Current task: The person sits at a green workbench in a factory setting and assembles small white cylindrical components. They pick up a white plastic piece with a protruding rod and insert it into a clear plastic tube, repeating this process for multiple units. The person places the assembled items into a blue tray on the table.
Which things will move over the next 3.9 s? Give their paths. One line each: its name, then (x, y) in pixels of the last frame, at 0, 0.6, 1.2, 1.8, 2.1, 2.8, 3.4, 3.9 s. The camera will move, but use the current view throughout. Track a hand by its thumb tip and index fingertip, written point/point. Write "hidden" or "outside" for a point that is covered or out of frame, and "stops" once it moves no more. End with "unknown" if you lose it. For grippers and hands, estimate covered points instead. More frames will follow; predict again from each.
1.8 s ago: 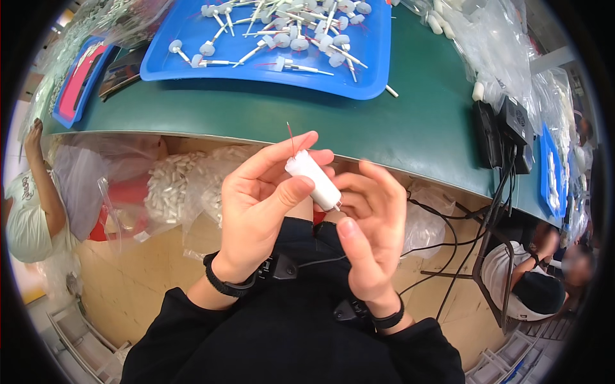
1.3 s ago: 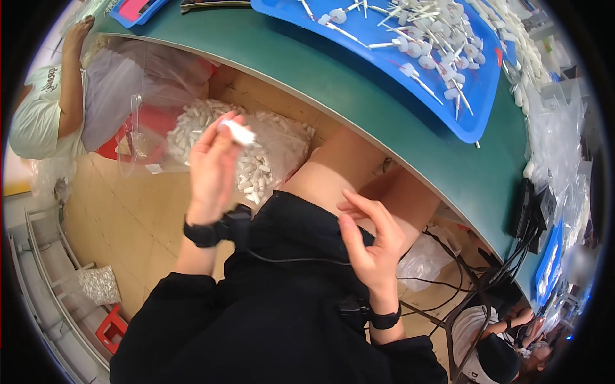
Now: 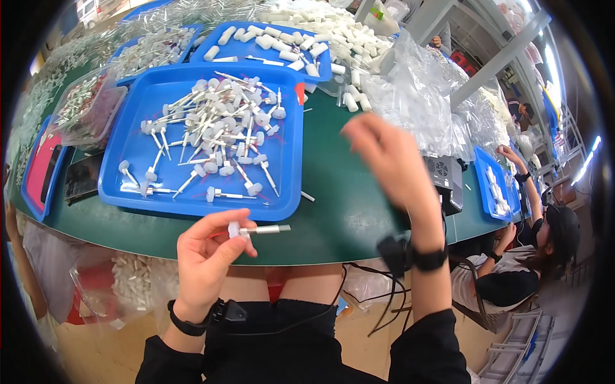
white capped rod with red wire: (252, 230) (273, 228) (275, 221) (270, 209) (268, 238) (296, 273) (290, 277) (292, 283)
white foam cylinder: hidden hidden (350, 81) (356, 121) (322, 229) (329, 268) (322, 269) (318, 270)
clear plastic tube: hidden hidden hidden hidden (301, 213) (305, 256) (298, 255) (302, 251)
left hand: (244, 238)/(245, 210) (264, 239)/(265, 216) (266, 231)/(268, 210) (262, 225)/(257, 199) (259, 252)/(252, 223) (271, 274)/(282, 271) (281, 288)/(283, 270) (279, 288)/(280, 282)
right hand: (354, 137)/(352, 135) (356, 109)/(356, 94) (339, 94)/(348, 96) (343, 131)/(347, 114) (325, 232)/(304, 199) (311, 276)/(300, 240) (310, 280)/(307, 239) (316, 271)/(309, 232)

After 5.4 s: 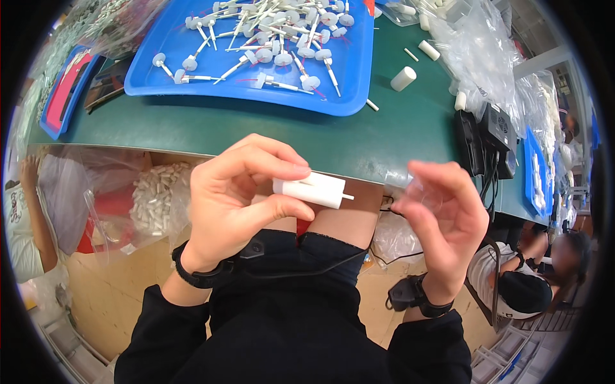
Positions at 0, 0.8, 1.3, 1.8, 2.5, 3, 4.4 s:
white capped rod with red wire: (280, 186) (295, 186) (293, 187) (315, 189) (320, 215) (320, 213) (343, 201)
white foam cylinder: (315, 189) (330, 188) (329, 195) (342, 198) (346, 215) (344, 224) (340, 214)
clear plastic tube: (406, 189) (377, 199) (375, 210) (361, 204) (353, 217) (348, 225) (338, 218)
left hand: (305, 208)/(301, 176) (321, 202)/(316, 180) (316, 212)/(312, 189) (314, 211)/(320, 179) (315, 221)/(319, 208) (320, 232)/(301, 152) (329, 213)/(331, 199)
right hand: (394, 207)/(416, 160) (360, 215)/(378, 181) (353, 219)/(374, 190) (350, 217)/(362, 187) (341, 228)/(354, 199) (331, 235)/(350, 205) (358, 200)/(316, 207)

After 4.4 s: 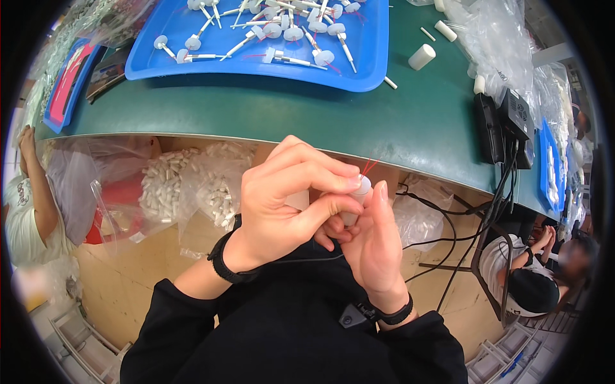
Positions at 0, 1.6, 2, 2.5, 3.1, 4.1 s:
white capped rod with red wire: (360, 185) (380, 196) (350, 190) (336, 186) (285, 161) hidden
white foam cylinder: (357, 200) (370, 205) (344, 201) (336, 201) (304, 179) hidden
clear plastic tube: (355, 204) (369, 206) (344, 202) (336, 203) (306, 182) hidden
left hand: (345, 198)/(348, 183) (301, 177)/(302, 158) (336, 218)/(334, 174) (340, 211)/(348, 186) (287, 179)/(294, 138) (231, 204)/(224, 197)
right hand: (377, 184)/(331, 192) (397, 158)/(368, 225) (401, 159)/(328, 212) (358, 167)/(323, 225) (315, 217)/(334, 194) (417, 194)/(415, 164)

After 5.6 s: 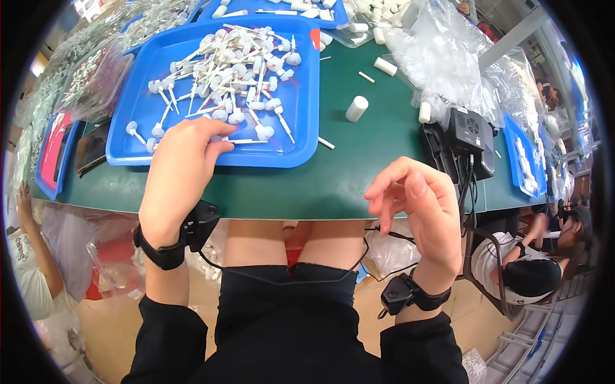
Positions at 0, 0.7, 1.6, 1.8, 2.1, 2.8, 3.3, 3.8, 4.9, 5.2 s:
white foam cylinder: (357, 108) (357, 108) (357, 108) (357, 108) (357, 108) (357, 108) (357, 108) (374, 167) (352, 224) (338, 245)
white capped rod with red wire: (238, 141) (219, 133) (223, 139) (218, 143) (213, 143) (259, 167) (272, 171) (295, 170) (314, 223) (328, 251)
left hand: (221, 144)/(227, 129) (208, 137)/(207, 131) (217, 140)/(208, 128) (211, 146)/(203, 135) (202, 154)/(195, 141) (240, 181)/(236, 154) (253, 183)/(248, 157) (276, 182)/(269, 156) (308, 229)/(306, 206) (319, 252)/(317, 232)
right hand: (396, 174)/(374, 194) (379, 224)/(375, 211) (231, 314)/(221, 311) (219, 313)/(207, 308) (237, 304)/(221, 299) (231, 299)/(209, 289) (354, 108)/(367, 95) (388, 175)/(383, 151) (358, 237)/(363, 209) (333, 243)/(338, 221)

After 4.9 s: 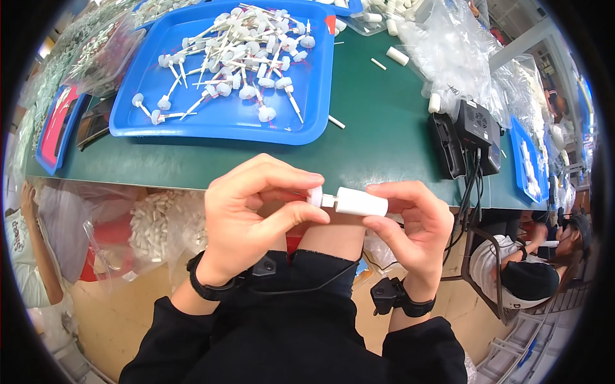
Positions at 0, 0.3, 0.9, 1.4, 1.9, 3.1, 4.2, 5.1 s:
white foam cylinder: (361, 203) (346, 224) (310, 163) (317, 182) (322, 200) (338, 248) (328, 231) (340, 223)
white capped rod with red wire: (322, 199) (335, 229) (283, 165) (286, 185) (289, 198) (309, 247) (309, 232) (347, 215)
clear plastic tube: hidden hidden hidden (380, 183) (367, 205) (345, 250) (331, 232) (340, 224)
left hand: (316, 205)/(315, 179) (327, 229)/(326, 207) (298, 182)/(293, 150) (302, 196)/(302, 173) (304, 208)/(307, 189) (307, 260)/(309, 235) (305, 243)/(308, 211) (297, 231)/(297, 185)
right hand: (367, 216)/(374, 187) (340, 223)/(346, 199) (426, 83)/(432, 82) (369, 199)/(374, 171) (352, 214)/(365, 196) (327, 269)/(334, 249) (320, 240)/(324, 207) (359, 187)/(345, 240)

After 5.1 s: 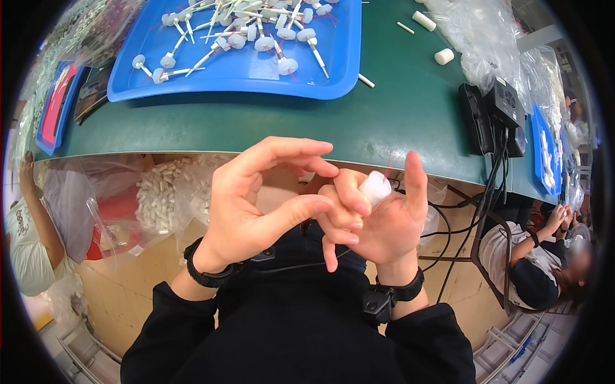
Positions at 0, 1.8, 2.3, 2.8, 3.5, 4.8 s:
white capped rod with red wire: (144, 67) (144, 67) (144, 67) (144, 67) (147, 77) (357, 158)
white foam cylinder: hidden hidden hidden hidden outside (444, 171)
left hand: (322, 199)/(324, 144) (121, 373)/(108, 371) (67, 293)/(51, 286) unknown
right hand: (394, 151)/(376, 211) (160, 332)/(54, 178) unknown

